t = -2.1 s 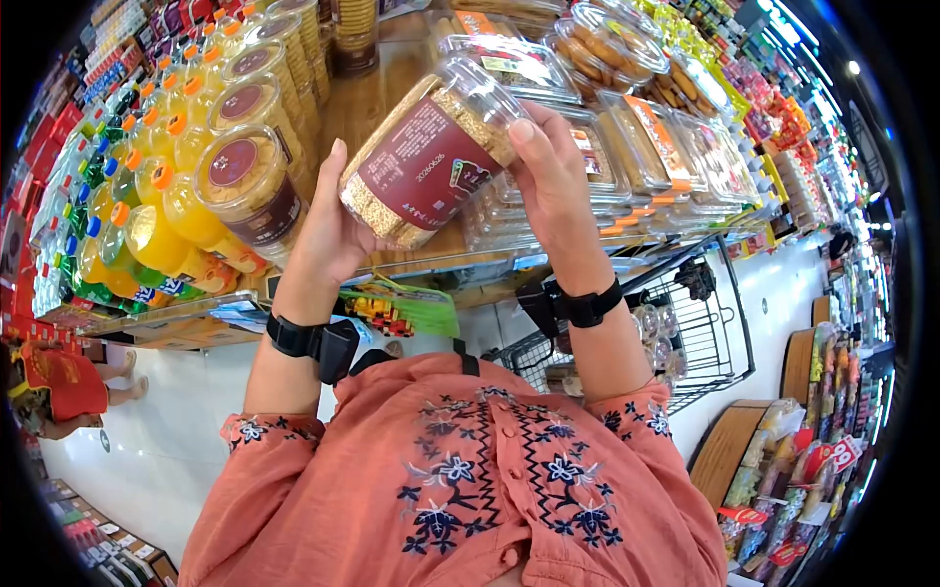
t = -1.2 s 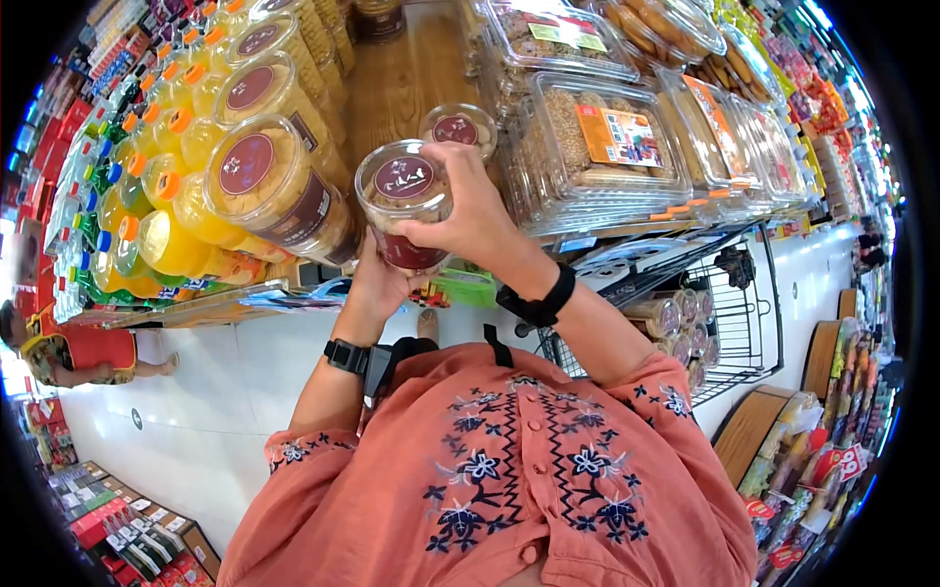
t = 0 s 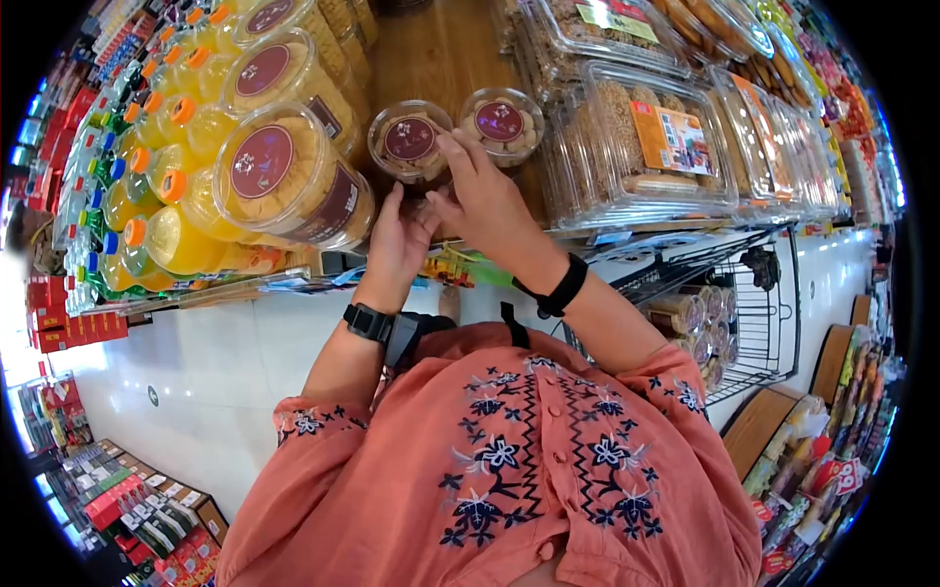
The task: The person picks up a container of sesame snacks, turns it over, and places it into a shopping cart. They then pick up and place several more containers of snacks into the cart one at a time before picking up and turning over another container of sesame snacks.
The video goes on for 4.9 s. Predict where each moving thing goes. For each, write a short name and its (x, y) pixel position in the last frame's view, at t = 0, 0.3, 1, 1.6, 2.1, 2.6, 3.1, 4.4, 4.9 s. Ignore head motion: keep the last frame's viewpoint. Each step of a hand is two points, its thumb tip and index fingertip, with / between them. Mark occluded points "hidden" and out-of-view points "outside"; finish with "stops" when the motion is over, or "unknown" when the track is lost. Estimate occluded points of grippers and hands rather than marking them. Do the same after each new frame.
clear sesame snack jar with maroon label: (411, 144) (384, 139) stops
clear sesame snack jar with maroon label: hidden hidden (680, 366) (677, 359) (672, 358) (689, 359) (734, 377) (714, 276) (711, 207)
left hand: (399, 183)/(421, 177) (483, 217)/(508, 228) (656, 301)/(644, 307) (646, 298)/(637, 306) (642, 305)/(632, 315) (650, 305)/(637, 312) (734, 323)/(722, 344) (594, 197)/(642, 228) (573, 179)/(648, 194)
right hand: (436, 199)/(446, 141) (508, 260)/(504, 237) (680, 369)/(695, 373) (667, 351)/(691, 354) (663, 349)/(690, 351) (690, 363)/(716, 357) (762, 399)/(769, 375) (788, 344)/(802, 236) (844, 231)/(760, 123)

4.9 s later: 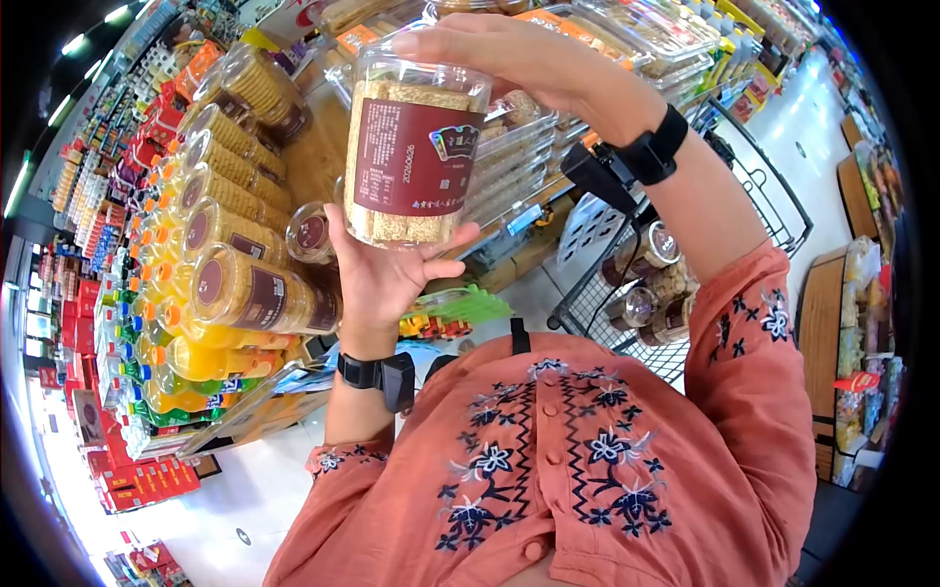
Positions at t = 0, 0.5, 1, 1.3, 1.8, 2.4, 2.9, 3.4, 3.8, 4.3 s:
clear sesame snack jar with maroon label: (414, 144) (377, 153) (346, 155) (344, 157) (350, 160) (348, 153) (339, 156) (324, 174) (303, 194) (306, 213)
left hand: (324, 203)/(416, 170) (296, 218)/(395, 176) (252, 205)/(337, 178) (254, 200)/(334, 179) (258, 200)/(334, 183) (257, 203)/(340, 176) (257, 212)/(350, 186) (281, 217)/(351, 187) (275, 222)/(323, 177) (273, 220)/(312, 172)
right hand: (405, 52)/(409, 57) (324, 62)/(355, 72) (365, 70)/(372, 79) (355, 74)/(371, 90) (377, 77)/(378, 93) (348, 68)/(368, 87) (305, 72)/(360, 94) (285, 162)/(332, 76) (313, 259)/(276, 130) (338, 278)/(266, 162)

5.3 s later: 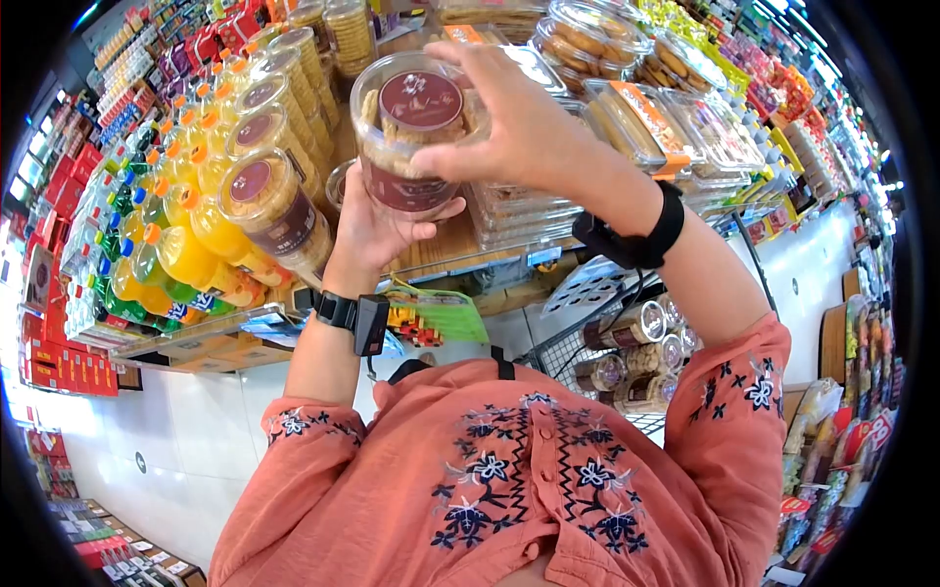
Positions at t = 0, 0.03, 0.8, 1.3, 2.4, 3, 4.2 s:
clear sesame snack jar with maroon label: (416, 135) (419, 130) (433, 137) (429, 140) (400, 139) (372, 134) (331, 139)
left hand: (362, 153)/(434, 148) (363, 153)/(435, 148) (365, 159)/(441, 151) (364, 164)/(443, 163) (348, 157)/(418, 158) (339, 172)/(404, 171) (334, 207)/(388, 220)
right hand: (427, 167)/(434, 47) (428, 153)/(437, 42) (475, 61)/(450, 51) (454, 65)/(447, 66) (395, 88)/(426, 69) (350, 126)/(390, 74) (321, 161)/(345, 96)

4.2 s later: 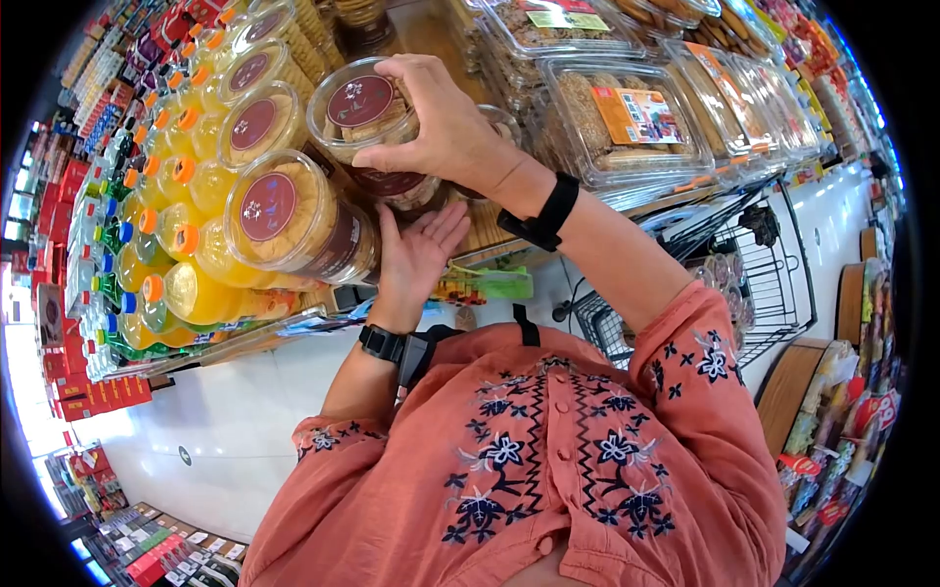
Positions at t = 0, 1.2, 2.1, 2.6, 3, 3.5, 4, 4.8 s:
clear sesame snack jar with maroon label: (414, 197) (407, 177) (396, 140) (386, 142) (388, 138) (376, 92) (366, 71) (364, 57)
clear sesame snack jar with maroon label: (373, 129) (369, 103) (364, 72) (370, 75) (369, 75) (361, 31) (348, 14) (346, 3)
left hand: (376, 201)/(442, 206) (376, 177)/(426, 168) (362, 145)/(417, 146) (409, 176)/(442, 184) (418, 203)/(445, 211) (431, 222)/(455, 234) (429, 230)/(450, 242) (432, 236)/(453, 247)
right hand: (364, 162)/(384, 64) (359, 133)/(381, 47) (360, 99)/(400, 12) (386, 149)/(416, 142) (376, 128)/(381, 126) (362, 79)/(372, 77) (352, 53)/(362, 50) (344, 44)/(353, 48)

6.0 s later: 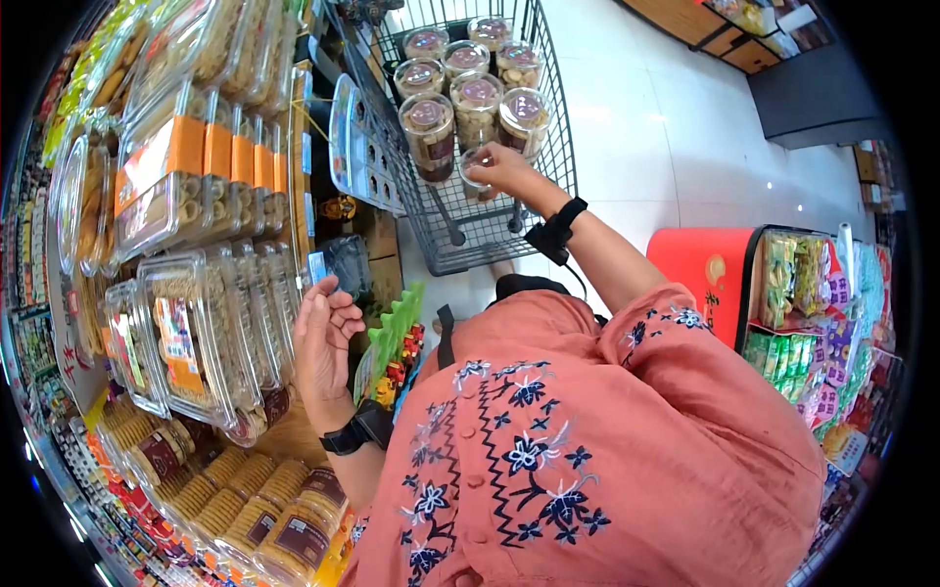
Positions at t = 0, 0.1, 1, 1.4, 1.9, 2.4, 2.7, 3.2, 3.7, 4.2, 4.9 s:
clear jar of darker sesame snacks with maroon label: (427, 135) (427, 135) (422, 129) (429, 121) (403, 144) (313, 190) (292, 217) (280, 264) (311, 294) (307, 288) (281, 256)
left hand: (315, 296)/(332, 279) (318, 283)/(337, 270) (342, 264)/(363, 256) (355, 195)/(378, 197) (324, 187)/(382, 155) (271, 252)/(323, 198) (265, 272)/(316, 211) (235, 331)/(287, 265) (245, 339)/(294, 293) (246, 335)/(289, 284) (229, 313)/(277, 258)
right hand: (464, 173)/(472, 161) (459, 160)/(471, 134) (417, 141)/(412, 98) (431, 107)/(424, 67) (395, 91)/(403, 72) (288, 131)/(301, 117) (242, 174)/(263, 144) (250, 218)/(269, 169) (307, 249)/(327, 218) (284, 245)/(305, 231) (235, 225)/(255, 187)

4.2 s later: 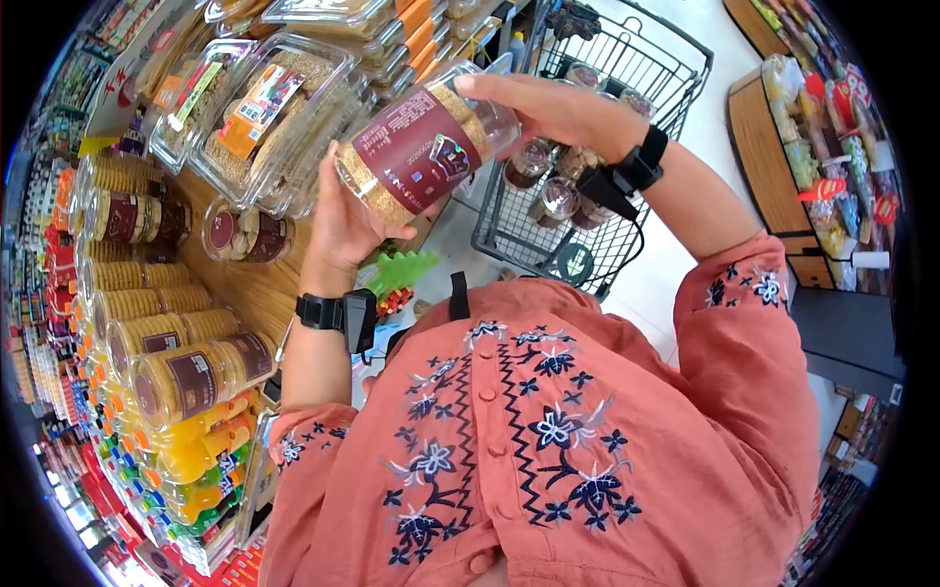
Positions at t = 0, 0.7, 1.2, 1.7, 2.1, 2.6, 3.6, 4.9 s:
clear jar of darker sesame snacks with maroon label: (426, 145) (436, 102) (440, 88) (436, 85) (425, 86) (381, 82) (354, 133) (329, 213)
left hand: (330, 144)/(398, 139) (337, 113)/(415, 109) (351, 114)/(438, 102) (363, 114)/(439, 97) (344, 117)/(429, 96) (326, 120)/(427, 98) (328, 158)/(386, 131) (290, 223)/(348, 186)
right hand: (467, 88)/(456, 109) (470, 36)/(455, 47) (438, 8)/(451, 32) outside/(410, 7) outside outside (429, 153)/(379, 52) (389, 253)/(307, 134)

